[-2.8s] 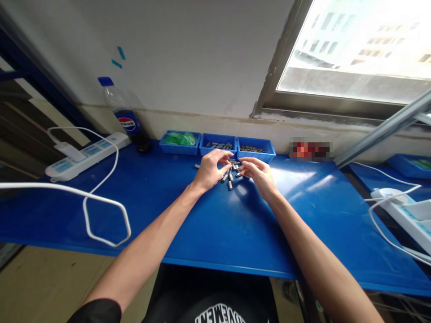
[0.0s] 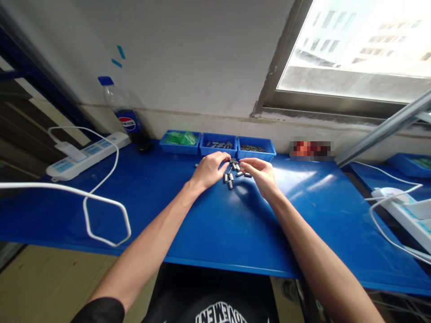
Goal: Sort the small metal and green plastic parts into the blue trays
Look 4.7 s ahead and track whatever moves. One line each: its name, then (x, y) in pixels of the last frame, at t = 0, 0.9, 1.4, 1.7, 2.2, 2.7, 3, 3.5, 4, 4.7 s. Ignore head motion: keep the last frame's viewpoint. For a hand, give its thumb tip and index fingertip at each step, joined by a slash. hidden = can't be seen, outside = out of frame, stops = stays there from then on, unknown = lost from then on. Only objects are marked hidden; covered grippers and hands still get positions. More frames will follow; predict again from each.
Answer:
left hand: (227, 164)/(232, 161) (222, 173)/(229, 169) (229, 167)/(235, 156) (233, 171)/(236, 161) (219, 174)/(234, 164) (227, 167)/(237, 158) (236, 166)/(235, 160) (230, 166)/(231, 164) (224, 172)/(225, 174) (224, 156)/(222, 150)
right hand: (242, 163)/(241, 160) (247, 161)/(246, 155) (243, 162)/(241, 158) (236, 169)/(234, 167) (245, 162)/(247, 150) (244, 162)/(243, 155) (238, 165)/(236, 163) (240, 164)/(239, 162) (245, 161)/(245, 153) (245, 162)/(243, 156)

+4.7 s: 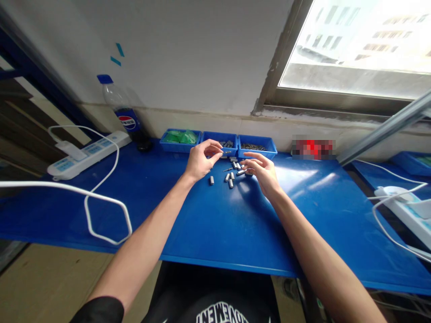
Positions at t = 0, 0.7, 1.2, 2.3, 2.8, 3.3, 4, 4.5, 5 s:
pile of small metal cylinders: (235, 172) (235, 172) (235, 172) (235, 172) (235, 172) (235, 172) (235, 172) (236, 171) (213, 168)
bunch of thin dark metal pins: hidden (241, 164) hidden (246, 146) (243, 153) (241, 160) (249, 142) hidden hidden
left hand: (224, 155)/(222, 149) (229, 167)/(230, 166) (224, 167)/(225, 169) (217, 168)/(219, 166) (215, 166)/(224, 166) (229, 163)/(234, 155) (225, 164)/(227, 158) (221, 188)/(213, 158) (211, 174)/(215, 162)
right hand: (245, 161)/(244, 155) (243, 164)/(242, 159) (247, 161)/(247, 152) (250, 156)/(248, 151) (248, 158)/(244, 155) (244, 160)/(242, 158) (250, 157)/(249, 147) (229, 188)/(239, 160) (233, 172)/(237, 165)

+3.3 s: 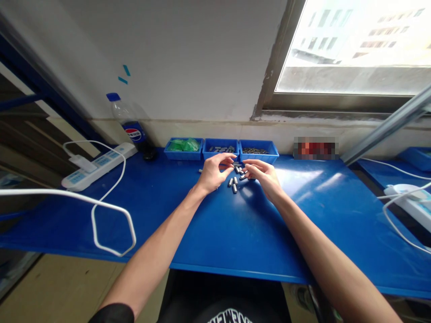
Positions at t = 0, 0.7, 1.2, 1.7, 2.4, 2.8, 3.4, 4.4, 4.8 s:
pile of small metal cylinders: (238, 179) (238, 179) (239, 176) (218, 174) stops
bunch of thin dark metal pins: (244, 164) (250, 147) hidden hidden hidden hidden hidden hidden hidden
left hand: (232, 167)/(237, 159) (229, 168)/(230, 162) (226, 192)/(216, 164) (215, 179)/(218, 167) (229, 167)/(229, 159) (230, 174)/(233, 160) (220, 166)/(222, 165) (230, 171)/(233, 166) (237, 172)/(237, 169)
right hand: (247, 164)/(244, 162) (252, 161)/(251, 151) (234, 193)/(242, 164) (237, 177)/(241, 169) (231, 172)/(234, 166) (234, 171)/(234, 168) (242, 173)/(235, 164) (243, 173)/(244, 172) (241, 169)/(240, 167)

